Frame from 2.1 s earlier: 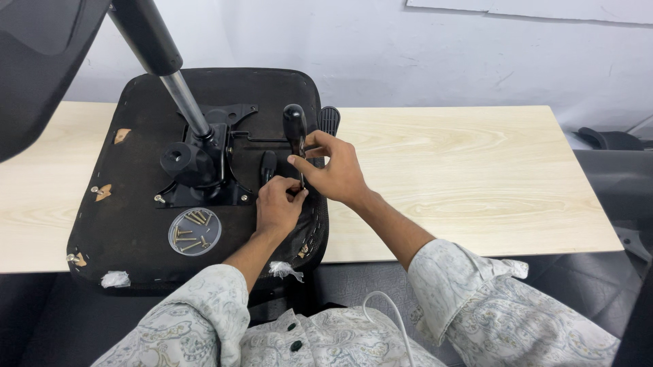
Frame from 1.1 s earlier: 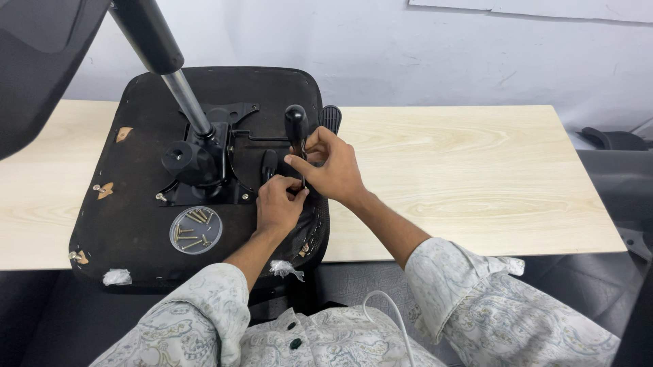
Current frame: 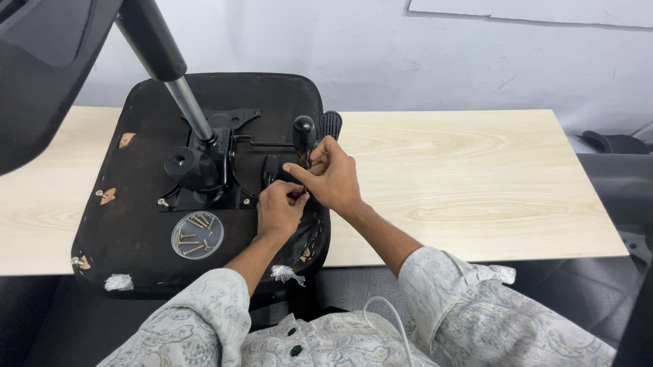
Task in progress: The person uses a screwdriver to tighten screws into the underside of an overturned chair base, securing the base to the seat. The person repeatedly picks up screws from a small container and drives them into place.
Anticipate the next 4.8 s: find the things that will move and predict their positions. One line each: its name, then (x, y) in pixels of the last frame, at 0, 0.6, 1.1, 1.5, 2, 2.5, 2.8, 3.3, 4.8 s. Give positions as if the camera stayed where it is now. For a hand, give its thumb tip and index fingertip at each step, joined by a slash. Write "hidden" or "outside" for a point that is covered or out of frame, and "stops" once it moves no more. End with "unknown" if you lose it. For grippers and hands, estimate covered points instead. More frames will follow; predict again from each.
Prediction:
large black-handled screwdriver: (304, 147) (304, 144) (324, 147) (331, 178) (352, 199) (346, 202) (346, 206) (336, 198) (328, 206)
metal screw: (307, 254) (307, 254) (307, 254) (307, 254) (319, 244) (322, 242) stops
left hand: (307, 196)/(302, 191) (306, 197)/(302, 191) (299, 194)/(299, 181) (285, 222)/(289, 204) (330, 238)/(328, 226) (330, 239)/(326, 236) stops
right hand: (288, 166)/(316, 163) (295, 162)/(313, 161) (310, 157)/(320, 153) (319, 186)/(322, 177) (343, 206)/(346, 193) (336, 209)/(339, 195) (336, 212)/(339, 198) (322, 211)/(333, 206) (310, 210)/(317, 195)

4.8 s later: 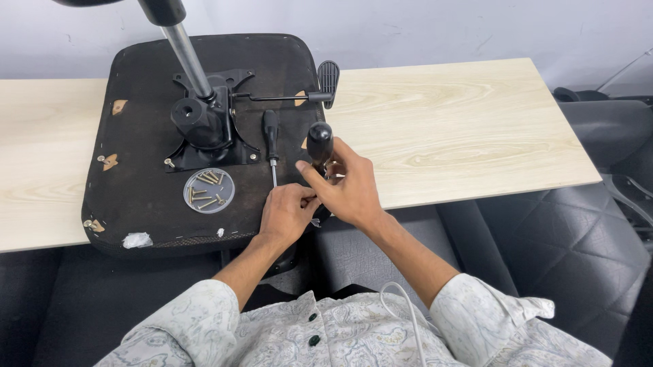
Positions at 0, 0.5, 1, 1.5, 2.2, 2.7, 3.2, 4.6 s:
large black-handled screwdriver: (319, 161) (315, 155) (321, 123) (296, 156) (301, 144) (333, 135) (333, 144) (320, 149)
left hand: (322, 197)/(319, 194) (319, 200)/(314, 200) (298, 187)/(301, 177) (277, 177)/(263, 183) (307, 185)/(296, 194) (319, 206)/(313, 194) (319, 203)/(315, 196) (321, 201)/(315, 198)
right hand: (302, 166)/(308, 151) (303, 168)/(316, 161) (312, 118)/(316, 131) (285, 158)/(301, 160) (295, 141)/(304, 144) (322, 135)/(332, 127) (322, 146)/(337, 135) (312, 167)/(307, 149)

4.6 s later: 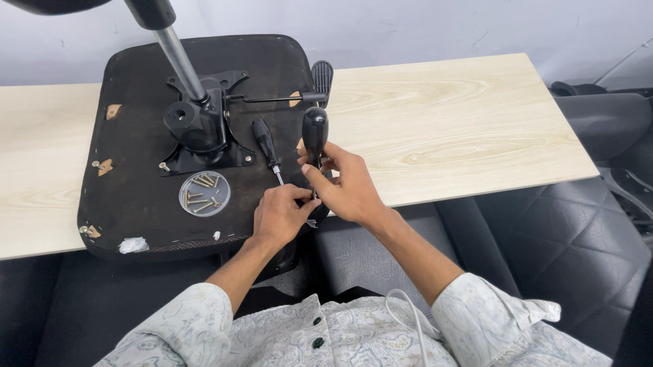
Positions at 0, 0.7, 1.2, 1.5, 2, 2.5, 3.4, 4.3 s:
right hand: (306, 169)/(301, 151) (290, 174)/(328, 168) (302, 171)/(320, 172) (297, 173)/(314, 160) (309, 172)/(306, 158) (291, 174)/(322, 168) (301, 168)/(313, 152) (304, 159)/(310, 142)

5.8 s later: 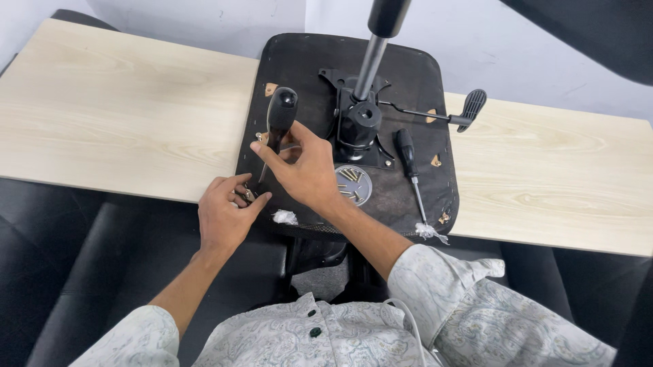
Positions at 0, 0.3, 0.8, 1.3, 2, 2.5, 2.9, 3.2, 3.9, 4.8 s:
large black-handled screwdriver: (273, 135) (261, 133) (256, 138) (253, 138) (250, 144) (253, 145) (242, 145) (250, 146) stops
metal screw: (249, 194) (240, 186) stops
left hand: (267, 198)/(249, 179) (255, 194)/(247, 185) stops
right hand: (256, 148)/(268, 142) (250, 145)/(254, 135) (239, 148)/(249, 139) (235, 148)/(247, 137) (241, 157)/(246, 143) (234, 158)/(242, 141) (229, 160)/(242, 150) (223, 153)/(245, 147) (235, 163)/(243, 156) (237, 165)/(247, 153)

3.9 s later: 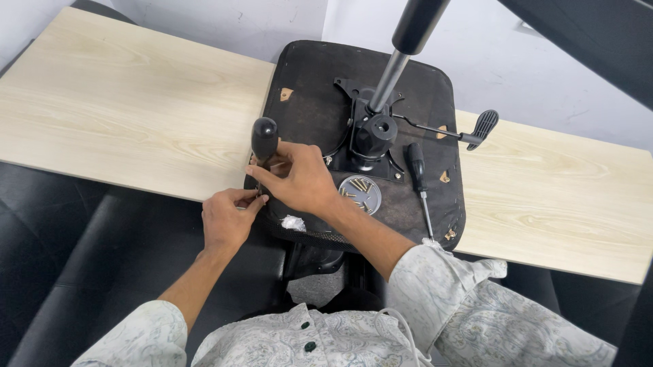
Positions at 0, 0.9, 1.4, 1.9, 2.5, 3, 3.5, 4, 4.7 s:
large black-handled screwdriver: (262, 155) (266, 153) (258, 159) (256, 154) (259, 164) (261, 156) (265, 172) (262, 158) (245, 175)
right hand: (252, 172)/(259, 165) (254, 174)/(263, 162) (238, 173)/(257, 157) (247, 172)/(256, 163) (236, 171)/(254, 168) (249, 175)/(261, 159) (227, 179)/(257, 174) (250, 175)/(257, 163) (245, 189)/(278, 189)

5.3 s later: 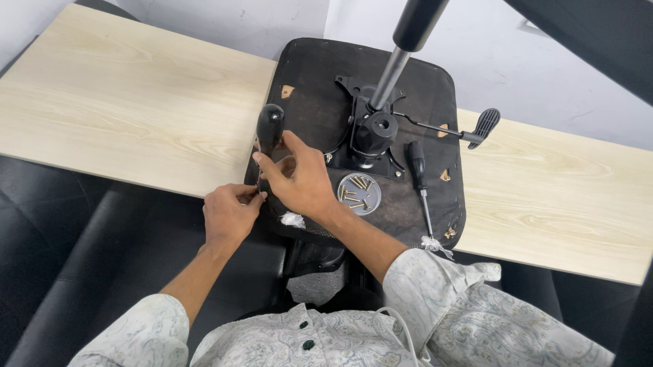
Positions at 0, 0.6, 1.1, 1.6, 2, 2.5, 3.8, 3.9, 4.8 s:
large black-handled screwdriver: (266, 146) (260, 153) (258, 152) (260, 151) (266, 150) (290, 141) (356, 120) (355, 120) (339, 122)
metal screw: (259, 193) (258, 193) (257, 191) (257, 193) (258, 192) (257, 193) (254, 208) stops
metal screw: (329, 157) (329, 157) (329, 157) (329, 157) (329, 157) hidden (337, 168) stops
left hand: (264, 194)/(257, 190) (264, 193)/(254, 192) (263, 193)/(255, 191) (263, 194)/(254, 191) (264, 194)/(258, 191) (267, 194)/(255, 186) (334, 172)/(329, 168) (335, 171)/(330, 167) (331, 171)/(326, 164)
right hand: (259, 159)/(264, 149) (242, 162)/(253, 150) (238, 166)/(262, 160) (251, 167)/(251, 155) (246, 166)/(267, 162) (273, 144)/(291, 151) (346, 128)/(366, 97) (343, 129)/(363, 98) (328, 141)/(345, 134)

